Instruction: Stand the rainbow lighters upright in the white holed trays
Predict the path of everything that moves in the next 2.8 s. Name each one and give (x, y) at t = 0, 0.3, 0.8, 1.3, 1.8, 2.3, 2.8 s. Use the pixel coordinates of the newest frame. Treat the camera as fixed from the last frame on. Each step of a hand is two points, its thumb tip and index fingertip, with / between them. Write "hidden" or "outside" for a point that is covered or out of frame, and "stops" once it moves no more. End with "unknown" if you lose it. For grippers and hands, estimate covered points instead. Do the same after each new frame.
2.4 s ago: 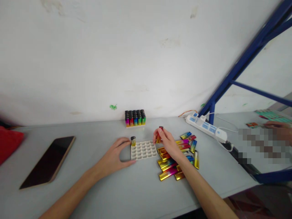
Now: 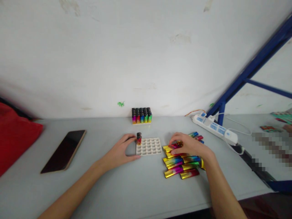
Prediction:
purple and gold lighter: (175, 145) (171, 139) (165, 137) (162, 135) (159, 137) (144, 143) (138, 143)
right hand: (170, 151)/(169, 147) (167, 141)/(167, 141) (160, 131)/(164, 139) (156, 130)/(161, 142) (152, 134)/(157, 142) (144, 141)/(146, 147) (138, 147)/(143, 145)

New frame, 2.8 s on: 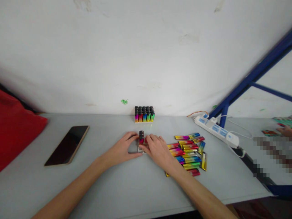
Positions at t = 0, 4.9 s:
left hand: (141, 154)/(142, 139) (133, 128)/(131, 138)
right hand: (140, 145)/(144, 143) (164, 128)/(157, 139)

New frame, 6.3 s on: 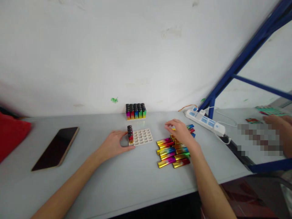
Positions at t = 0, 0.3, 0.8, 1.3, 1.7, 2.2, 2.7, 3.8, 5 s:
purple and gold lighter: (176, 129) (176, 129) (160, 128) (153, 129) (154, 136) (152, 132) (140, 138) (135, 140) (135, 140)
red and gold lighter: hidden hidden hidden (177, 135) (177, 135) (177, 135) (177, 135) (177, 135) (172, 131)
left hand: (134, 146)/(129, 138) (133, 146)/(128, 136) (135, 146)/(129, 134) (138, 147)/(133, 133) stops
right hand: (166, 128)/(164, 127) (175, 130)/(173, 129) (155, 125)/(154, 126) (148, 127)/(150, 135) (151, 126)/(152, 138) (152, 124)/(145, 134) (139, 137)/(138, 137) (146, 133)/(147, 134) (171, 134)/(171, 134)

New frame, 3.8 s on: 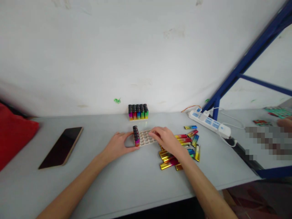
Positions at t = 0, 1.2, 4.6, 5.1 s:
red and gold lighter: (181, 136) (175, 132) (169, 125) (168, 126)
right hand: (148, 134)/(149, 135) (174, 135)/(173, 135) (164, 128)/(163, 120) (163, 123)/(163, 124)

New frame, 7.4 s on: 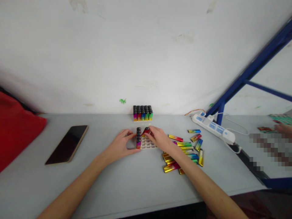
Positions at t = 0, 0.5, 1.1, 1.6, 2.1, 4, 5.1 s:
red and gold lighter: (176, 137) (176, 137) (176, 135) (183, 138) (170, 126) (144, 130) (144, 130)
green and gold lighter: (184, 144) (184, 144) (184, 144) (184, 144) (184, 144) (184, 144) (159, 129)
left hand: (140, 149)/(138, 139) (140, 147)/(136, 137) (138, 136)/(137, 130) (132, 126)/(130, 129) (127, 122)/(124, 132) (141, 121)/(144, 129) (142, 123)/(143, 130)
right hand: (144, 133)/(146, 135) (151, 134)/(149, 126) (175, 136)/(174, 135) (181, 131)/(178, 134) (162, 120)/(164, 130) (180, 139)/(178, 138) (153, 126)/(157, 135)

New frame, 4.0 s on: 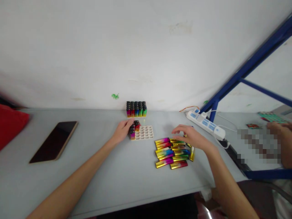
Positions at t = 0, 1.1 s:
green and gold lighter: (177, 141) (152, 127)
right hand: (173, 136)/(171, 135) (146, 124)/(150, 132)

